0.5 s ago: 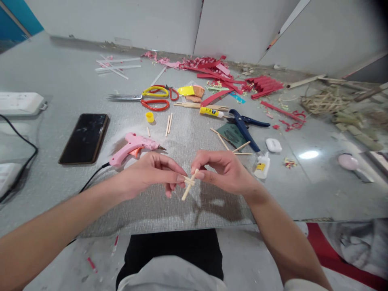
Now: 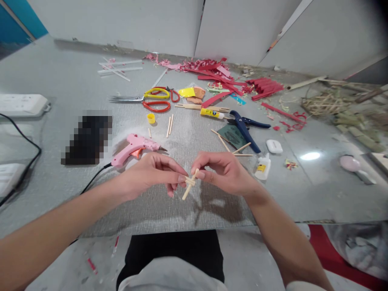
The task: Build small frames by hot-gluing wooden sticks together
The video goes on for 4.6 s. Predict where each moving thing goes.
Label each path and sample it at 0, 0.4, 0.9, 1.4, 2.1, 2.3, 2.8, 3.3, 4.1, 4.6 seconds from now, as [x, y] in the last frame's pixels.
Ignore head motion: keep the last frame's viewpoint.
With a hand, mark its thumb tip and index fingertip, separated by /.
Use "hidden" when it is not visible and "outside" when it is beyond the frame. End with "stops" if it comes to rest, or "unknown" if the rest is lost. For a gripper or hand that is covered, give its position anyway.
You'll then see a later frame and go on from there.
small glued wooden stick frame: [190, 183] [190, 183] [190, 181] [190, 180] [191, 181] [190, 181] [190, 176] [180, 147] [185, 156] [185, 157]
left hand: [187, 179]/[187, 179] [188, 179]/[186, 178] [188, 178]/[186, 177] [188, 178]/[186, 175] [188, 177]/[187, 176] [188, 178]/[187, 176] [186, 175]/[185, 173] [181, 150]/[178, 152] [189, 165]/[183, 168] [190, 168]/[181, 170]
right hand: [194, 175]/[194, 177] [195, 174]/[194, 177] [193, 174]/[193, 176] [194, 173]/[193, 175] [194, 173]/[193, 175] [194, 173]/[194, 175] [192, 171]/[189, 170] [193, 153]/[188, 151] [184, 160]/[183, 162] [189, 162]/[189, 154]

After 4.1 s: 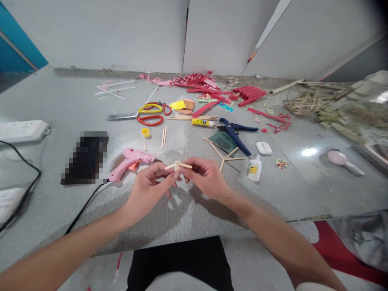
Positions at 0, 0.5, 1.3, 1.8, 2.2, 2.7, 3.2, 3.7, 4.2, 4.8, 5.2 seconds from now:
left hand: [182, 174]/[177, 177] [182, 177]/[175, 180] [183, 180]/[174, 181] [182, 179]/[174, 183] [181, 176]/[176, 179] [177, 174]/[179, 171] [169, 167]/[176, 167] [169, 169]/[179, 170] [170, 169]/[178, 169] [171, 167]/[175, 167] [170, 168]/[178, 169]
right hand: [177, 170]/[176, 171] [181, 171]/[181, 164] [183, 172]/[181, 171] [183, 173]/[182, 172] [180, 173]/[179, 163] [179, 168]/[181, 172] [179, 169]/[185, 177] stops

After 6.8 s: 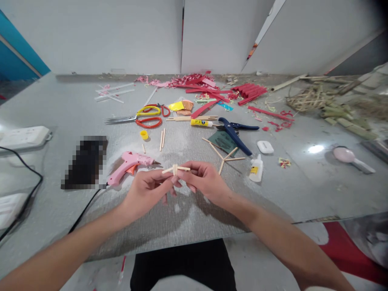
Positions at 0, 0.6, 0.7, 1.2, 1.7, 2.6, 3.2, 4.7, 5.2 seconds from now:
small glued wooden stick frame: [175, 169] [175, 170] [175, 170] [176, 169] [176, 172] [174, 178] [172, 175] [124, 157] [127, 156]
left hand: [178, 178]/[182, 184] [179, 180]/[182, 186] [179, 180]/[181, 188] [178, 177]/[180, 191] [178, 181]/[180, 188] [171, 178]/[180, 172] [168, 177]/[172, 176] [121, 165]/[126, 162] [122, 167]/[128, 161]
right hand: [175, 172]/[175, 175] [174, 173]/[174, 178] [174, 174]/[175, 179] [176, 171]/[185, 185] [174, 177]/[174, 180] [172, 180]/[169, 175] [174, 181]/[170, 164] [113, 166]/[121, 163] [120, 163]/[130, 163]

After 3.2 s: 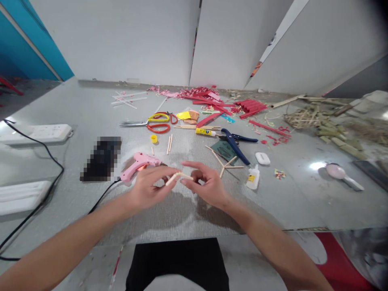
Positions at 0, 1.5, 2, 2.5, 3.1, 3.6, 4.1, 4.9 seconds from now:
small glued wooden stick frame: [179, 175] [141, 156] [143, 156] [109, 129] [108, 130] [101, 127] [122, 142] [149, 161]
pink hot glue gun: [139, 162] [139, 162] [139, 162] [139, 162] [137, 162] [146, 159] [175, 151] [190, 171]
single wooden stick: [171, 143] [171, 143] [171, 143] [171, 143] [171, 143] [171, 143] [173, 141] [174, 173]
left hand: [176, 177]/[179, 176] [138, 163]/[140, 160] [139, 164]/[142, 160] [112, 134]/[115, 138] [110, 133]/[114, 137] [103, 130]/[107, 133] [122, 144]/[128, 147] [149, 166]/[148, 167]
right hand: [181, 180]/[177, 166] [132, 163]/[137, 161] [138, 161]/[144, 162] [126, 179]/[130, 182] [123, 178]/[141, 181] [139, 177]/[144, 173] [174, 162]/[178, 163] [177, 180]/[185, 198]

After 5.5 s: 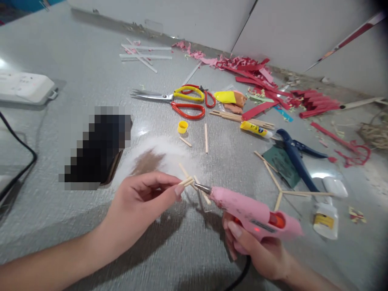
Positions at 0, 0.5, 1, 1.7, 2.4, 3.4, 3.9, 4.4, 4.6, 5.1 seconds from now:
pink hot glue gun: [255, 213] [251, 213] [252, 213] [252, 213] [252, 211] [251, 209] [258, 210] [256, 219] [255, 223] [243, 242]

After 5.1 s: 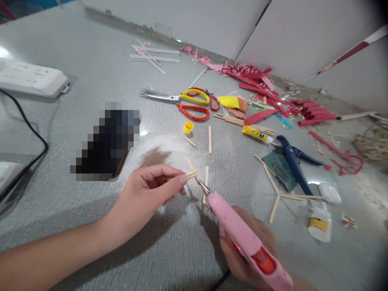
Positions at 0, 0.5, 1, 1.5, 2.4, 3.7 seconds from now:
small glued wooden stick frame: [192, 173] [192, 173] [192, 175] [193, 176] [194, 177] [198, 186]
pink hot glue gun: [244, 237] [225, 245] [219, 244] [220, 244] [224, 245] [260, 242]
single wooden stick: [206, 184] [210, 182] [207, 183] [205, 185] [205, 186] [208, 207]
left hand: [191, 176]/[188, 184] [191, 176]/[185, 188] [190, 177]/[183, 191] [191, 178]/[183, 191] [191, 179]/[181, 192] [197, 193]/[189, 194]
right hand: [224, 228]/[222, 233] [232, 234]/[217, 232] [232, 232]/[216, 232] [235, 234]/[218, 235] [238, 233]/[221, 235] [236, 228]/[241, 245]

